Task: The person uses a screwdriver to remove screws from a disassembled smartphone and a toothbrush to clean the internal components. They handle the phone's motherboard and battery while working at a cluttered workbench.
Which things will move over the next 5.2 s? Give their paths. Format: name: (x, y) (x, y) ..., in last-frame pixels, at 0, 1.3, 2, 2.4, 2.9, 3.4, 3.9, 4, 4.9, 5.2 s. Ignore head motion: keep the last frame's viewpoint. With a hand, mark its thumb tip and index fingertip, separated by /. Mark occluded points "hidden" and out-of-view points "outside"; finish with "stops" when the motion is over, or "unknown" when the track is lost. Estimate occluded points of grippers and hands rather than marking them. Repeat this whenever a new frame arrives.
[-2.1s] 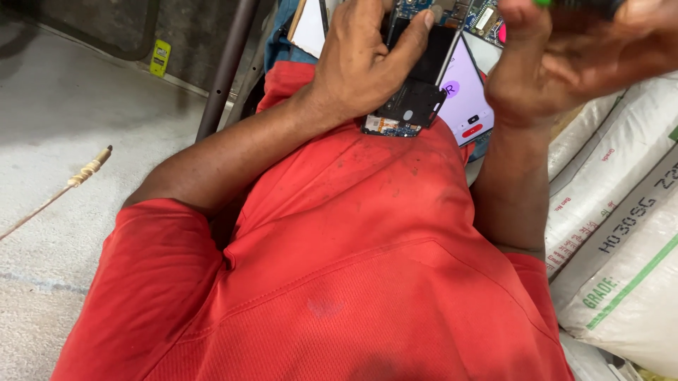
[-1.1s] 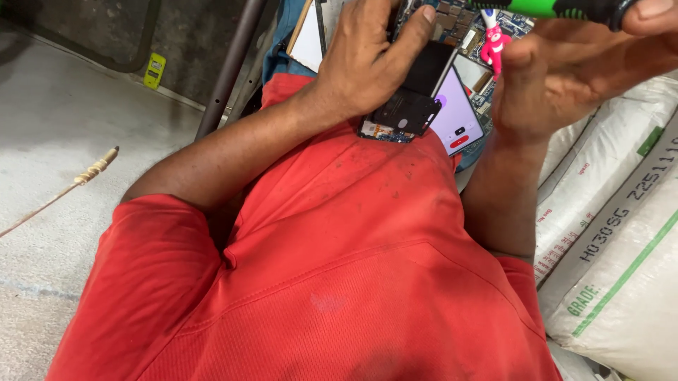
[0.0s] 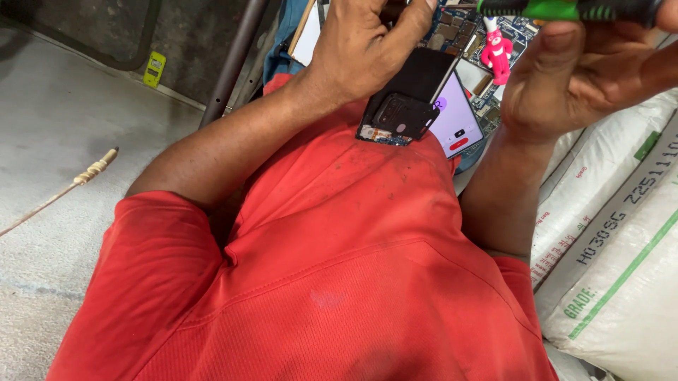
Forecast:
green and black screwdriver: (551, 8) (572, 6) (568, 9) (579, 17) (495, 77) (497, 87) (476, 89) (479, 87) (508, 117) (576, 43)
disassembled smartphone with exposed battery: (415, 72) (420, 67) (417, 68) (397, 64) (437, 68) (439, 71) (417, 84) (418, 83) (422, 76) (421, 76)
black plastic motherboard cover: (404, 116) (407, 110) (406, 111) (391, 111) (428, 116) (427, 120) (407, 120) (412, 119) (406, 122) (401, 120)
left hand: outside/(421, 18) outside/(406, 17) outside/(407, 27) outside/(370, 22) (434, 2)/(423, 14) (446, 1)/outside (428, 7)/outside (433, 8)/outside (437, 8)/outside (445, 2)/outside
right hand: (551, 29)/outside (542, 12)/outside (525, 8)/(663, 10) (555, 21)/outside (469, 74)/(466, 81) (456, 81)/(463, 75) (439, 84)/(444, 82) (443, 84)/(446, 78) (508, 121)/(526, 101) (568, 55)/outside

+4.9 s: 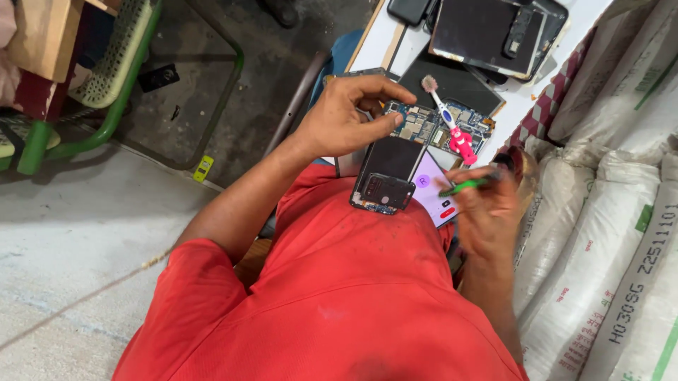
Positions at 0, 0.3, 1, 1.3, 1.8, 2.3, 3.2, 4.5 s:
green and black screwdriver: (466, 185) (485, 134) (470, 124) (469, 124) (463, 124) (458, 120) (443, 123) (455, 171)
black plastic motherboard cover: (387, 190) (384, 190) (382, 189) (383, 188) (382, 188) (381, 187) (357, 209) (376, 180)
left hand: (397, 118)/(411, 99) (404, 115)/(418, 102) (406, 114)/(419, 103) (406, 114)/(418, 102) (406, 114)/(418, 101) (407, 112)/(419, 104) (396, 124)/(405, 115) (392, 103)/(395, 98)
right hand: (467, 188)/(478, 174) (482, 141)/(551, 138) (461, 132)/(520, 130) (457, 131)/(518, 128) (453, 132)/(507, 127) (443, 135)/(507, 124) (439, 127)/(492, 122) (430, 167)/(433, 152)

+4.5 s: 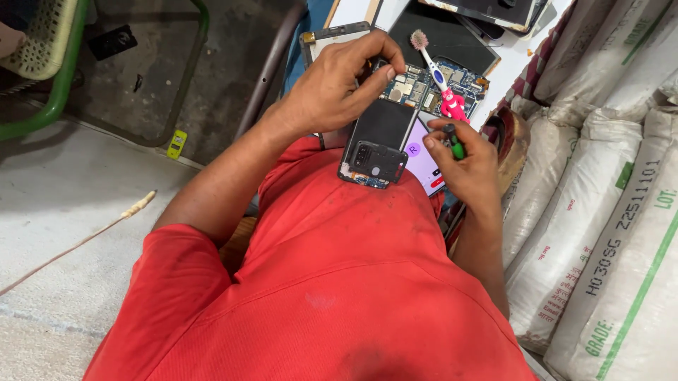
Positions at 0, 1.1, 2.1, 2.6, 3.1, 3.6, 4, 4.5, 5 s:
green and black screwdriver: (456, 145) (458, 145) (506, 143) (547, 141) (593, 90) (567, 72) (551, 57) (544, 54) (541, 47)
disassembled smartphone with exposed battery: (385, 125) (377, 125) (473, 74) (454, 98) (459, 102) (456, 112) (453, 112) stops
black plastic motherboard cover: (377, 161) (374, 166) (410, 171) (434, 174) stops
smartphone with purple call screen: (423, 159) (423, 159) (384, 163) (376, 158) stops
left hand: (392, 70)/(396, 65) (369, 73)/(380, 59) (464, 26)/(481, 6) (464, 41)/(486, 19) (465, 53)/(486, 35) (465, 61)/(489, 46) (462, 57)/(486, 43) (461, 56)/(483, 44) (460, 58)/(481, 46)
right hand: (429, 141)/(433, 124) (441, 138)/(443, 130) (436, 131)/(433, 116) (602, 117)/(546, 100) (617, 117)/(624, 89) (546, 82)/(667, 83) (533, 66)/(641, 62) (526, 65)/(633, 54) (538, 55)/(627, 42)

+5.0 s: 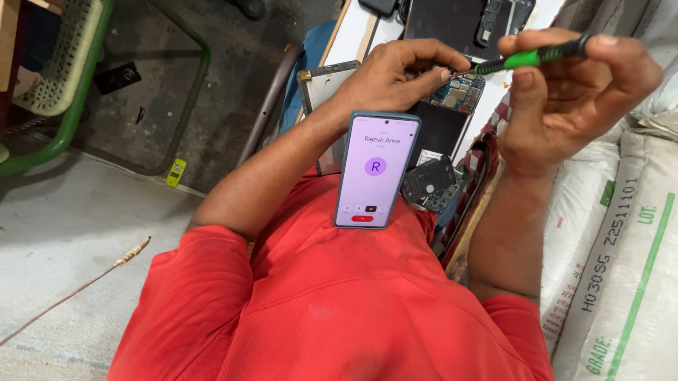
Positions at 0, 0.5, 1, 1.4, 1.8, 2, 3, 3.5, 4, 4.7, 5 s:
green and black screwdriver: (519, 60) (566, 43) (478, 81) (460, 70) (507, 84) (532, 146) (527, 162) (528, 106) (526, 109) (515, 109) (502, 115)
disassembled smartphone with exposed battery: (440, 124) (438, 121) (437, 121) (434, 126) (436, 123) (437, 117) (441, 120) (452, 116) (452, 116) (446, 118) (436, 123)
black plastic motherboard cover: (428, 181) (428, 181) (428, 181) (428, 181) (428, 181) (428, 181) (467, 155) (476, 74) (470, 76) (459, 79) (452, 83)
left hand: (447, 73)/(464, 62) (443, 71)/(460, 58) (444, 73)/(460, 49) (441, 78)/(458, 56) (441, 71)/(459, 57) (437, 68)/(453, 55) (442, 67)/(460, 52) (439, 74)/(462, 49) (437, 75)/(459, 53) (435, 69)/(452, 56) (440, 72)/(445, 56)
right hand: (517, 67)/(592, 53) (550, 45)/outside (458, 78)/(465, 66) (447, 78)/(463, 63) (495, 84)/(500, 83) (500, 130)/(509, 133) (492, 157)/(495, 156) (497, 80)/(496, 92) (492, 82)/(492, 93) (482, 84)/(485, 96) (474, 91)/(471, 101)

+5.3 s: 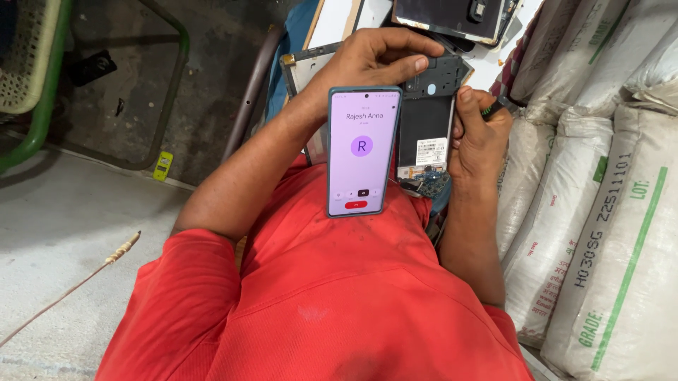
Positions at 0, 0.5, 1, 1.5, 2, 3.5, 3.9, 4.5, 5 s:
green and black screwdriver: (492, 110) (494, 115) (493, 114) (513, 117) (480, 118) (542, 107) (530, 119) (498, 110) (506, 85)
disassembled smartphone with exposed battery: (428, 119) (424, 125) (423, 129) (424, 133) (428, 131) (422, 131) stops
black plastic motherboard cover: (434, 77) (435, 85) (435, 92) (437, 94) (436, 91) (430, 92) (435, 94) stops
left hand: (426, 63)/(440, 45) (429, 95)/(443, 54) (429, 88)/(441, 60) (427, 106)/(442, 66) (432, 111)/(446, 66) (424, 106)/(439, 66) (424, 110)/(443, 64) (423, 111)/(440, 73) (426, 105)/(433, 86)
right hand: (468, 88)/(455, 104) (460, 99)/(455, 110) (453, 100)/(453, 106) (477, 103)/(476, 95) (459, 92)/(460, 84) (516, 105)/(523, 85) (540, 136)/(565, 123) (502, 121)/(532, 110) (537, 78)/(539, 73)

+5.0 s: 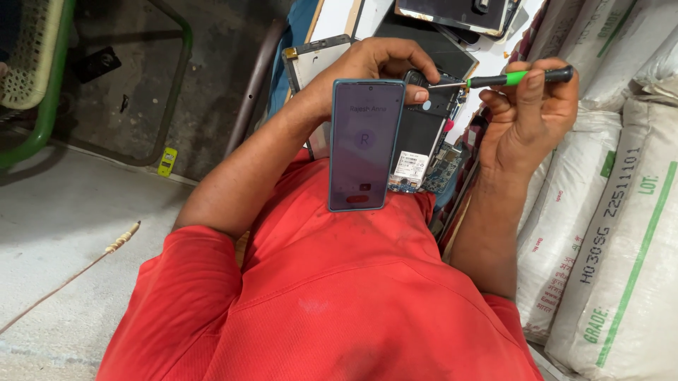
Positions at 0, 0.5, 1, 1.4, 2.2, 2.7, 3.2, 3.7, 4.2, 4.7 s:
green and black screwdriver: (506, 79) (509, 80) (516, 83) (516, 89) (509, 100) (500, 113) (496, 113) (497, 109) (483, 107) (454, 86)
left hand: (425, 101)/(432, 81) (426, 100)/(428, 86) (424, 102)/(428, 85) (425, 99)/(427, 85) (425, 99)/(426, 85) (424, 99)/(425, 85) (422, 101)/(425, 87) (421, 106)/(437, 64) (419, 106)/(435, 69) (420, 111)/(434, 76)
right hand: (538, 71)/(540, 66) (540, 73)/(541, 67) (544, 77)/(548, 77) (537, 87)/(551, 83) (523, 114)/(551, 98) (503, 128)/(537, 113) (497, 128)/(533, 111) (497, 123)/(532, 106) (475, 122)/(514, 105) (445, 98)/(502, 84)

